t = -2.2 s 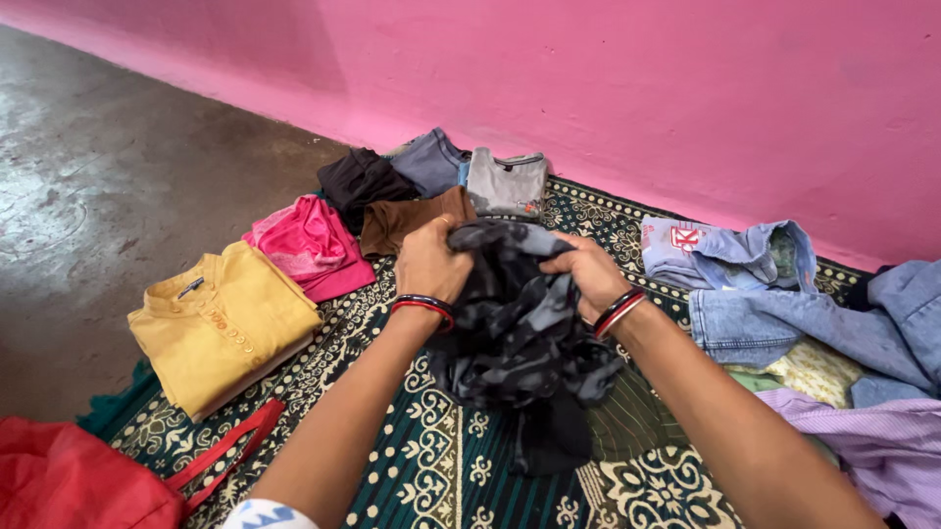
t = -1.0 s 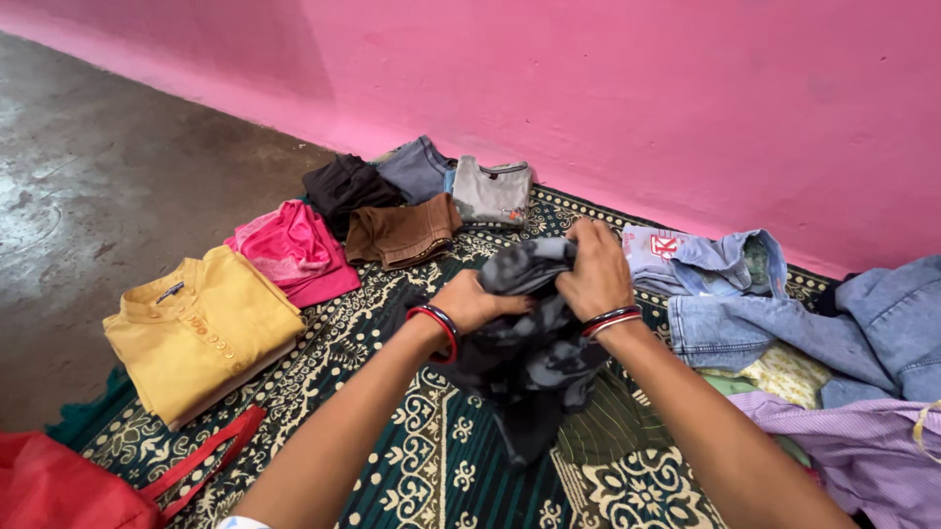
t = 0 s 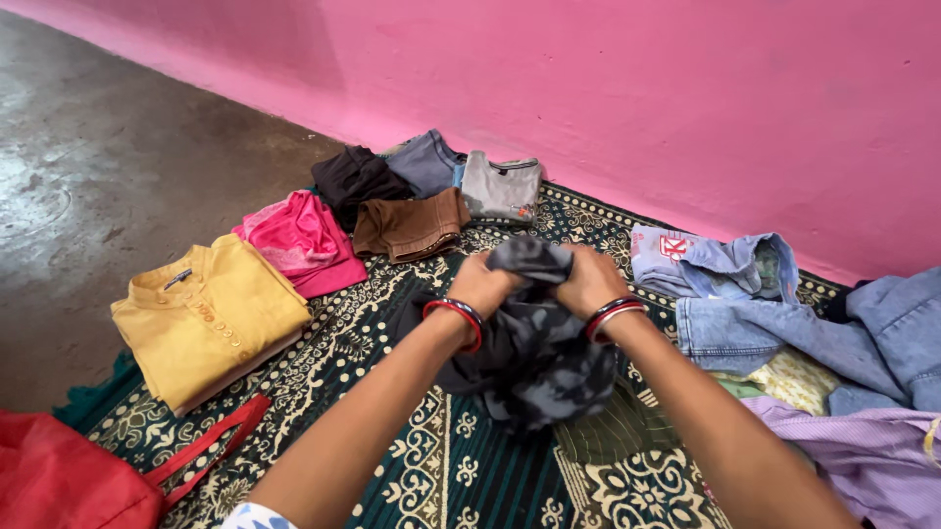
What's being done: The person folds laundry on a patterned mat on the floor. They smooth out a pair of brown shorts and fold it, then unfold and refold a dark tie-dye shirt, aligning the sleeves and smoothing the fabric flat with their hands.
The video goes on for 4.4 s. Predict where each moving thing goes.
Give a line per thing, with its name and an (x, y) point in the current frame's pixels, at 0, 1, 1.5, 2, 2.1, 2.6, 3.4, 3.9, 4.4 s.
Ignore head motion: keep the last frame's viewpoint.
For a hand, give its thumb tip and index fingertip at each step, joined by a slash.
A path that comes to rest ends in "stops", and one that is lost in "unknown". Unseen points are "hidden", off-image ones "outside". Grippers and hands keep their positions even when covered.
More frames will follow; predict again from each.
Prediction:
dark tie-dye shirt: (526, 341) (522, 343) (529, 359) (523, 347) (524, 355) (523, 354) (523, 362) (520, 361) (529, 358)
left hand: (523, 273)/(525, 261) (516, 294)/(507, 277) (507, 296)/(499, 280) (482, 293)/(477, 269) (484, 291)/(479, 273) (489, 302)/(479, 278) (484, 303)/(480, 276) (492, 312)/(485, 283) (513, 326)/(499, 308)
right hand: (553, 282)/(551, 267) (559, 288)/(548, 256) (536, 313)/(540, 290) (523, 302)/(517, 285) (513, 324)/(513, 304) (529, 304)/(525, 291) (515, 329)/(509, 307) (522, 313)/(518, 295) (547, 299)/(542, 277)

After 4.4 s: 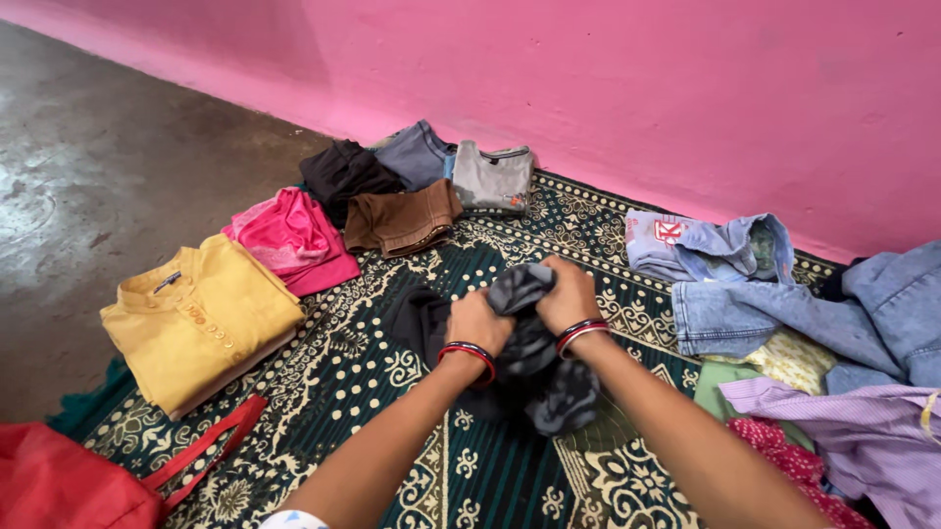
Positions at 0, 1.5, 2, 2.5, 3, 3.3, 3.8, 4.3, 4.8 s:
dark tie-dye shirt: (526, 350) (497, 339) (493, 347) (501, 335) (510, 330) (505, 351) (541, 314) (533, 307) (506, 338)
olive green striped garment: (600, 423) (600, 423) (600, 423) (600, 423) (600, 423) (600, 423) (600, 423) (600, 423) (578, 418)
left hand: (510, 318)/(496, 300) (449, 296)/(454, 291) (421, 259)/(445, 265) (447, 290)/(449, 275) (472, 254)/(472, 232) (520, 271)/(514, 265) (504, 298)/(501, 252) (518, 327)/(507, 281) (513, 338)/(472, 331)
right hand: (543, 290)/(538, 268) (582, 258)/(576, 262) (564, 305)/(578, 281) (596, 301)/(572, 280) (606, 296)/(601, 277) (527, 329)/(536, 267) (595, 235)/(572, 226) (575, 244)/(560, 227) (591, 416)/(618, 365)

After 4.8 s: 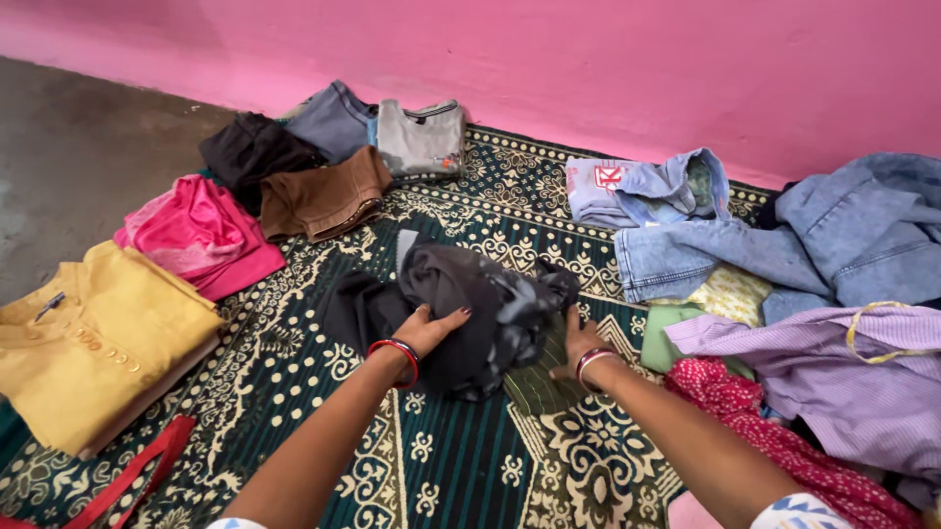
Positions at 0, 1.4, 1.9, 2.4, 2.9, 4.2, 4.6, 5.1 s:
dark tie-dye shirt: (459, 313) (490, 243) (450, 298) (453, 286) (441, 291) (442, 289) (444, 295) (422, 266)
olive green striped garment: (541, 382) (763, 193) stops
left hand: (465, 312)/(424, 310) (415, 233)/(413, 165) (397, 367)/(396, 338) (353, 321)/(355, 306) (327, 375)/(321, 356) (343, 285)/(346, 301) (358, 295)/(362, 301) (225, 232)/(239, 222)
right hand: (556, 376)/(578, 322) (576, 199)/(571, 202) (474, 364)/(508, 342) (566, 250)/(576, 238) (583, 244)/(604, 225) (585, 276)/(610, 266) (556, 363)/(588, 317) (612, 224)/(614, 209)

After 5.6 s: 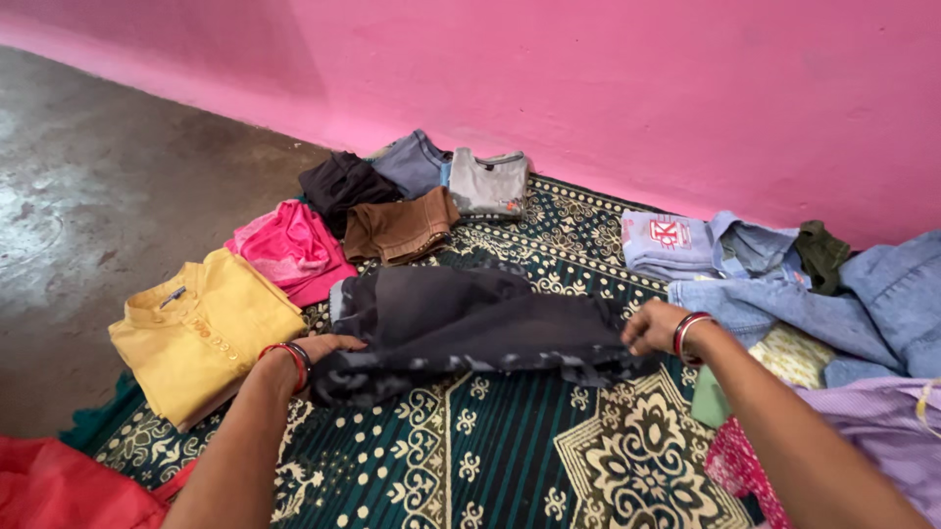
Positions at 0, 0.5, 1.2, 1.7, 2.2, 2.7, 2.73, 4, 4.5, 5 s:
dark tie-dye shirt: (468, 331) (475, 186) (487, 319) (495, 309) (495, 318) (490, 311) (489, 311) (493, 311) (499, 310) (488, 312)
left hand: (354, 346)/(351, 356) (301, 102)/(315, 109) (401, 456)/(402, 436) (372, 394)/(374, 365) (366, 421)/(355, 429) (375, 322)/(360, 349) (374, 323)/(362, 344) (382, 374)/(381, 370) (398, 368)/(388, 372) (335, 389)/(322, 384)
right hand: (633, 351)/(624, 339) (709, 148)/(713, 145) (632, 369)/(619, 360) (462, 374)/(465, 365) (437, 395)/(439, 375) (416, 399)/(413, 379) (416, 401)/(411, 383) (401, 372)/(406, 370) (426, 363)/(419, 358) (419, 381)/(418, 369)

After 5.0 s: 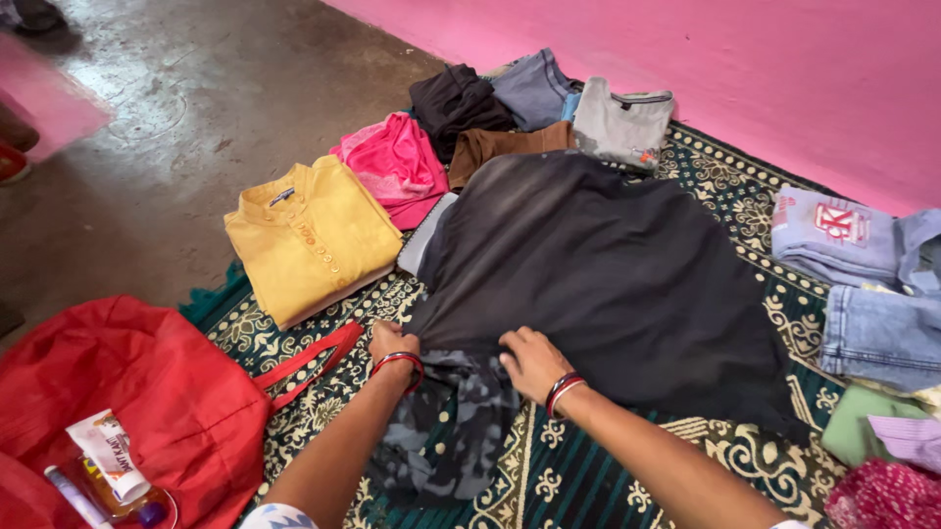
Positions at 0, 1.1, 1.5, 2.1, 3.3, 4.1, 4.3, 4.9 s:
dark tie-dye shirt: (588, 294) (577, 287) (567, 287) (555, 286) (565, 283) (580, 290) (583, 298) (574, 286)
left hand: (408, 336)/(396, 328) (432, 308)/(423, 274) (524, 342)/(510, 306) (496, 397)/(529, 348) (556, 342)/(551, 301) (547, 283)/(537, 248) (505, 272)/(504, 236) (490, 241)/(483, 217)
right hand: (503, 356)/(503, 343) (564, 340)/(562, 323) (693, 359)/(712, 343) (710, 357)/(705, 356) (591, 357)/(608, 318) (619, 304)/(635, 271) (617, 306)/(615, 292) (619, 314)/(615, 304)

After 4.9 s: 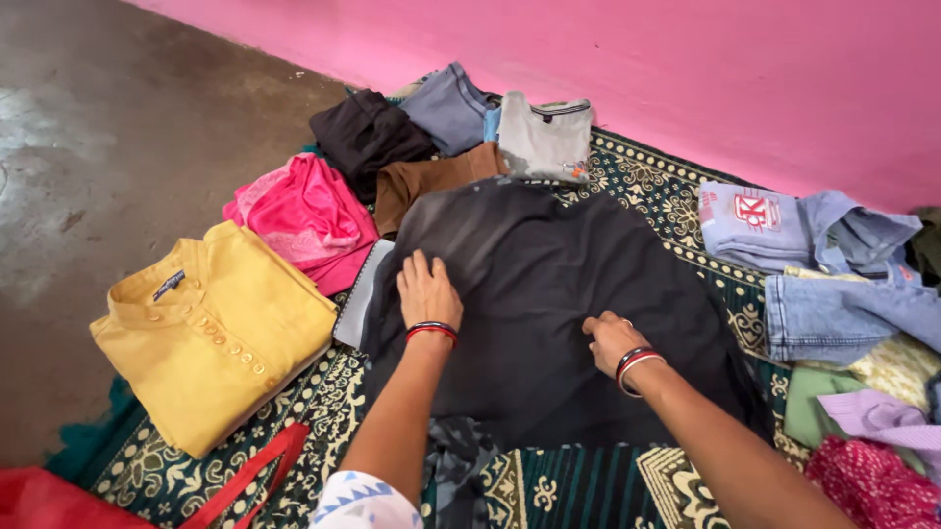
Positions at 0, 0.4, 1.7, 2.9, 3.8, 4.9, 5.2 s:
dark tie-dye shirt: (544, 320) (536, 313) (549, 354) (550, 368) (549, 325) (586, 325) (591, 325)
left hand: (447, 286)/(435, 259) (437, 252)/(433, 215) (500, 271)/(474, 248) (425, 252)/(427, 256) (431, 347)/(423, 312) (504, 383)/(516, 369) (485, 340)/(486, 329)
right hand: (593, 341)/(586, 330) (596, 274)/(589, 256) (635, 299)/(624, 266) (671, 340)/(681, 348) (617, 354)/(625, 324) (559, 342)/(556, 338) (571, 349)/(569, 298)

